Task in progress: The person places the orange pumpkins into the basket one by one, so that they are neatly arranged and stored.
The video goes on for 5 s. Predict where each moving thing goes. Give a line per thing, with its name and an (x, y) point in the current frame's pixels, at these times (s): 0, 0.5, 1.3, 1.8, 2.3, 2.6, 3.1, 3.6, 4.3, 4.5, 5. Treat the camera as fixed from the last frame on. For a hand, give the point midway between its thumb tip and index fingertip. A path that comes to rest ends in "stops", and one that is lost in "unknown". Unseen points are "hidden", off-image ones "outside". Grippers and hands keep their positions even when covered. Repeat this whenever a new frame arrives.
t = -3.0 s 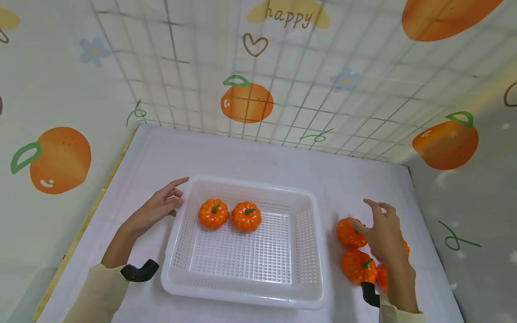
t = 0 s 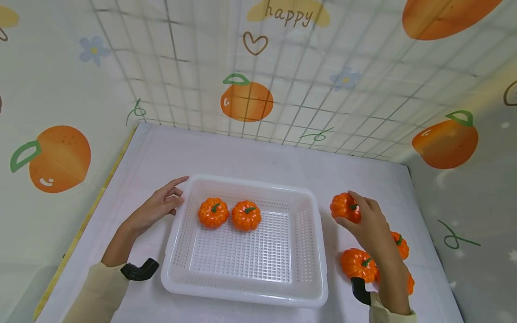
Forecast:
small orange pumpkin: (346, 208) (334, 200) (321, 193) (313, 192) (306, 193) (302, 194) (291, 199) (285, 204) (279, 209) stops
right hand: (355, 203) (344, 195) (331, 190) (323, 190) (317, 191) (312, 193) (302, 197) (295, 203) (289, 210) stops

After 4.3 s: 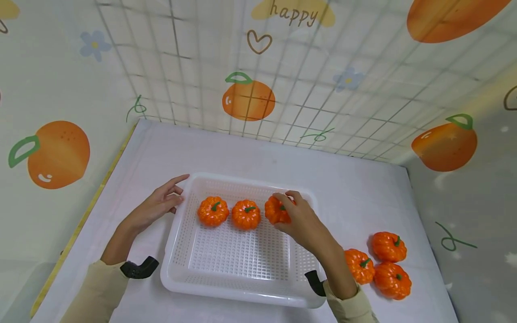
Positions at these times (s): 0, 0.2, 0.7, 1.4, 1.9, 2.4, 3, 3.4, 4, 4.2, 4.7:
small orange pumpkin: (279, 209) (279, 210) (278, 212) (278, 216) stops
right hand: (289, 210) (289, 210) (288, 210) (287, 215) (287, 217) (286, 217) (295, 210) (315, 201) (363, 204) (379, 212) (399, 226)

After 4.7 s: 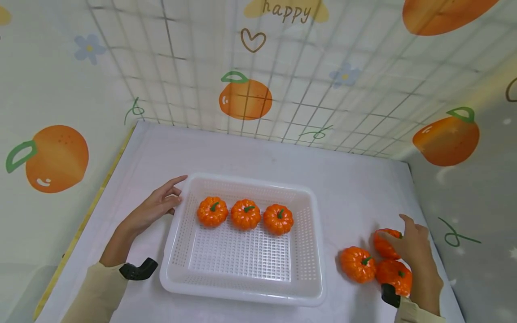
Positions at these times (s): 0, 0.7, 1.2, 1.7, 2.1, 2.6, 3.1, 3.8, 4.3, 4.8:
small orange pumpkin: (389, 244) (389, 243) (387, 241) (384, 229) (376, 219) (363, 209) (343, 202) (314, 195) (303, 192) (290, 191)
right hand: (401, 222) (395, 233) (395, 231) (391, 220) (382, 209) (369, 202) (351, 197) (324, 192) (312, 190) (299, 191)

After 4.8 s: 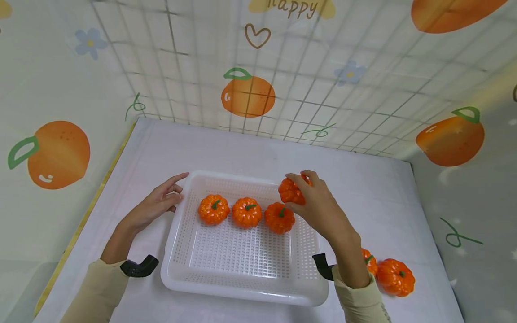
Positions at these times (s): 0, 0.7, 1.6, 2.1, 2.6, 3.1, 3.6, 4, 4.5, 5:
small orange pumpkin: (293, 191) (275, 193) (250, 199) (235, 208) (227, 215) (225, 220) (220, 227) (214, 238) (207, 243) (204, 246)
right hand: (301, 190) (282, 194) (260, 202) (245, 213) (238, 219) (235, 225) (231, 229) (226, 241) (220, 248) (217, 252)

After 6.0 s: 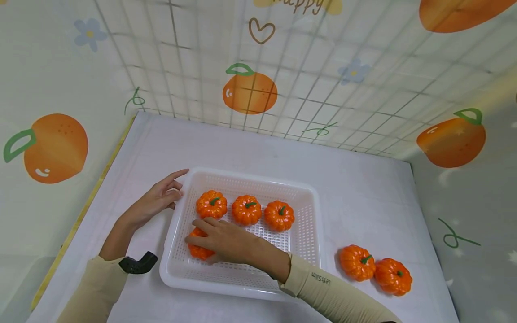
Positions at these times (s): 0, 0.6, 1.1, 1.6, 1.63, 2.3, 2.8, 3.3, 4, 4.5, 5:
small orange pumpkin: (357, 263) (357, 263) (357, 263) (357, 263) (357, 263) (357, 263) (357, 263) (358, 263) (357, 260) (359, 253) (360, 244)
right hand: (215, 249) (217, 245) (240, 228) (291, 210) (295, 210) (350, 217) (354, 231) (358, 240) (358, 246) (360, 240) (362, 232)

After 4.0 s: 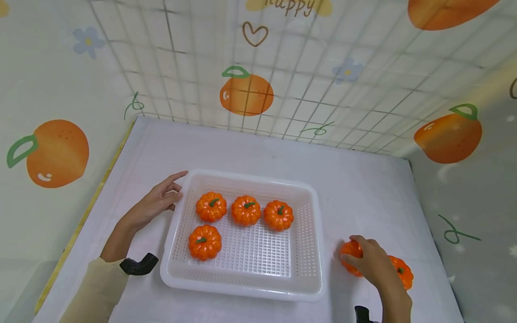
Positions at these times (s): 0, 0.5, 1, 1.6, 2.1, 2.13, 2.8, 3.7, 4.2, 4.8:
small orange pumpkin: (355, 257) (356, 250) (357, 241) (350, 226) (339, 215) (338, 215) (318, 205) (295, 198) (282, 200) (261, 206)
right hand: (357, 244) (358, 237) (360, 229) (353, 218) (343, 209) (342, 208) (323, 202) (300, 198) (289, 200) (270, 208)

